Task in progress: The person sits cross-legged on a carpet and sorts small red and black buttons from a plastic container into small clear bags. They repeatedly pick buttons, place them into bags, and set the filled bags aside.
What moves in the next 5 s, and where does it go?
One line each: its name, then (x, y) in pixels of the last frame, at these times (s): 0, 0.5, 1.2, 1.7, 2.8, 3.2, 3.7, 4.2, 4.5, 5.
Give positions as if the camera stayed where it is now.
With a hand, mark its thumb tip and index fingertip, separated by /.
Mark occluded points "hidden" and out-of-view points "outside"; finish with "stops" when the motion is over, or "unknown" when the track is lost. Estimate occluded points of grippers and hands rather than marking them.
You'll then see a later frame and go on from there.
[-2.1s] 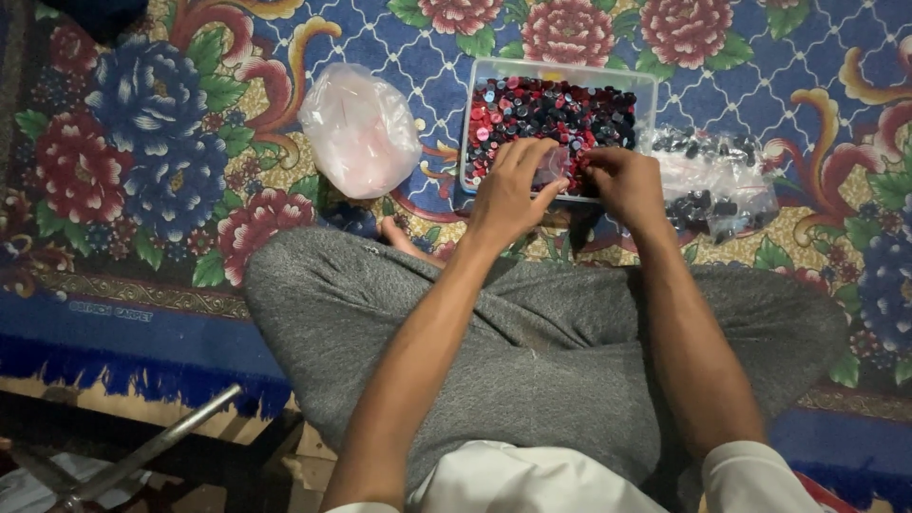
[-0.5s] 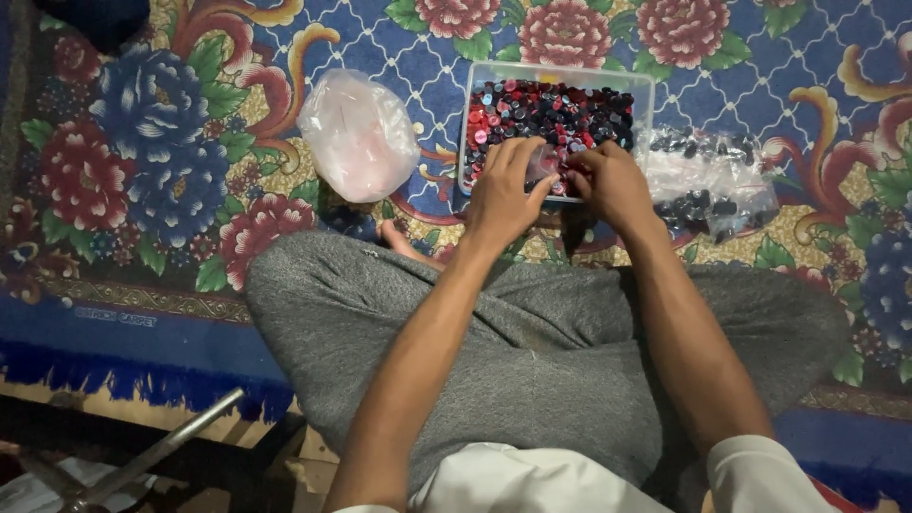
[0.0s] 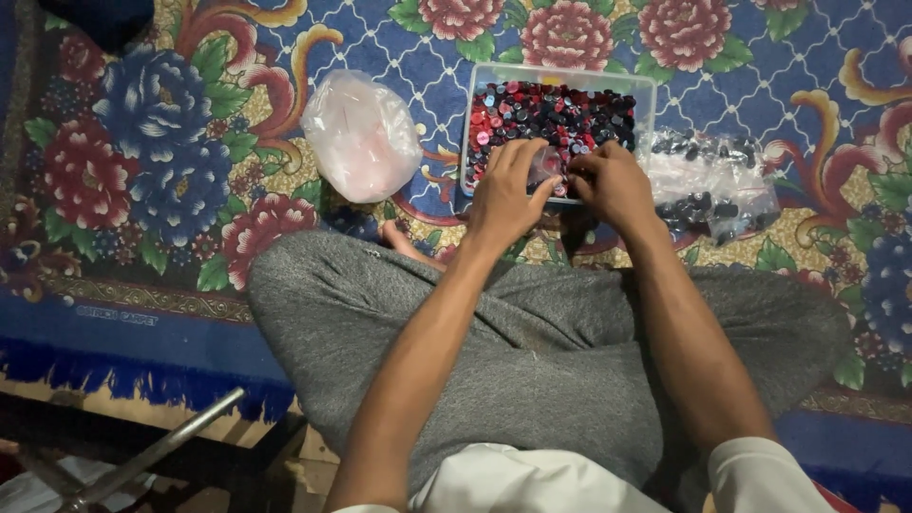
small clear bag with dark buttons: (546, 167) (546, 166) (553, 171) (544, 165) (545, 166) (544, 166) (543, 167) (553, 172) (557, 173) (661, 169)
left hand: (558, 182)/(548, 146) (557, 180)/(548, 145) (556, 190)/(556, 152) (555, 181)/(545, 146) (555, 181)/(545, 146) (554, 181)/(544, 147) (554, 181)/(544, 147) (554, 191)/(554, 154) (555, 194)/(556, 155) (541, 167)/(533, 128)
right hand: (575, 184)/(572, 171) (581, 177)/(587, 176) (571, 166)/(571, 163) (575, 190)/(567, 174) (570, 182)/(569, 175) (579, 167)/(585, 170) (575, 176)/(573, 157) (575, 171)/(580, 151) (563, 186)/(570, 168) (681, 155)/(683, 133)

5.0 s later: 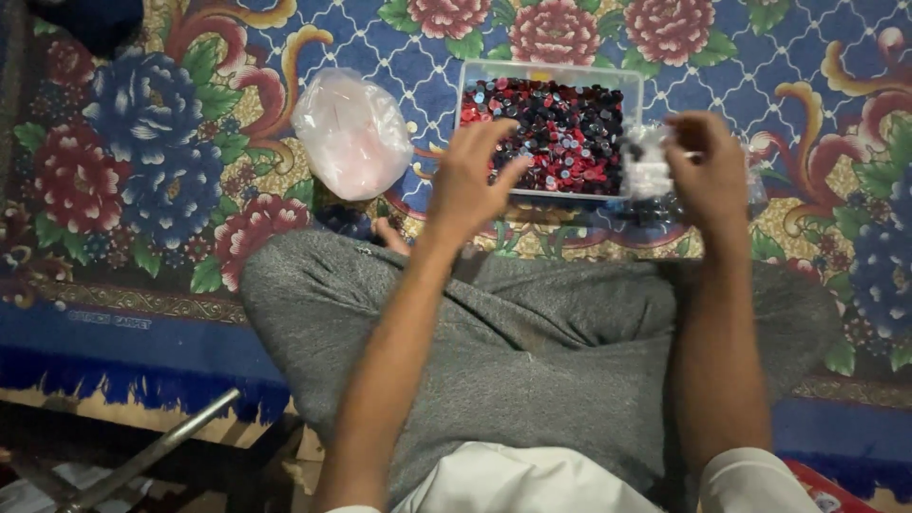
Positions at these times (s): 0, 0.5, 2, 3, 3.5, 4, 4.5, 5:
small clear bag with dark buttons: (648, 161) (652, 181) (630, 187) (656, 190) stops
small clear zip bag: hidden hidden (350, 107) (548, 137) (538, 148) (540, 161) (545, 169) (548, 172)
left hand: (530, 161)/(521, 122) (367, 140)/(370, 133) (362, 111)/(333, 64) (534, 163)/(536, 156) (531, 178)/(528, 179) (536, 179)/(525, 183) (538, 204)/(559, 151) (540, 202)/(554, 154)
right hand: (668, 148)/(669, 125) (655, 184)/(645, 168) (632, 162)/(613, 146) (530, 172)/(538, 166) (553, 174)/(562, 168) (557, 180)/(566, 177) (552, 185)/(554, 180) (552, 185)/(553, 179)

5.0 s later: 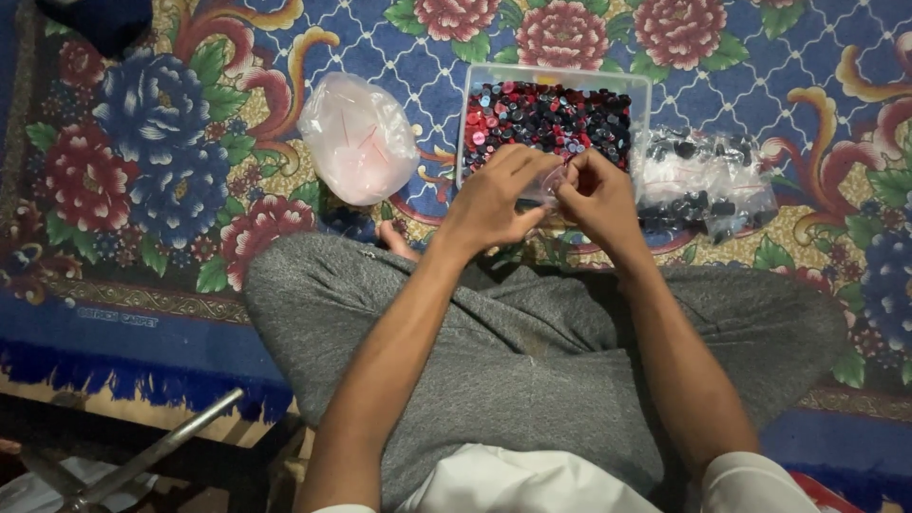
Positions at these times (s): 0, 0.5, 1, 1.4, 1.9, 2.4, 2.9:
small clear zip bag: (553, 180) (503, 142) (507, 150) (510, 154) (511, 158) (531, 169) (519, 157)
left hand: (545, 210)/(560, 162) (526, 165)/(502, 114) (524, 176)/(507, 121) (524, 178)/(512, 126) (522, 182)/(512, 131) (533, 194)/(542, 142) (533, 185)/(527, 132)
right hand: (557, 193)/(558, 187) (552, 186)/(552, 175) (536, 187)/(536, 180) (538, 189)/(533, 176) (550, 172)/(547, 162) (548, 178)/(547, 171) (560, 197)/(550, 185)

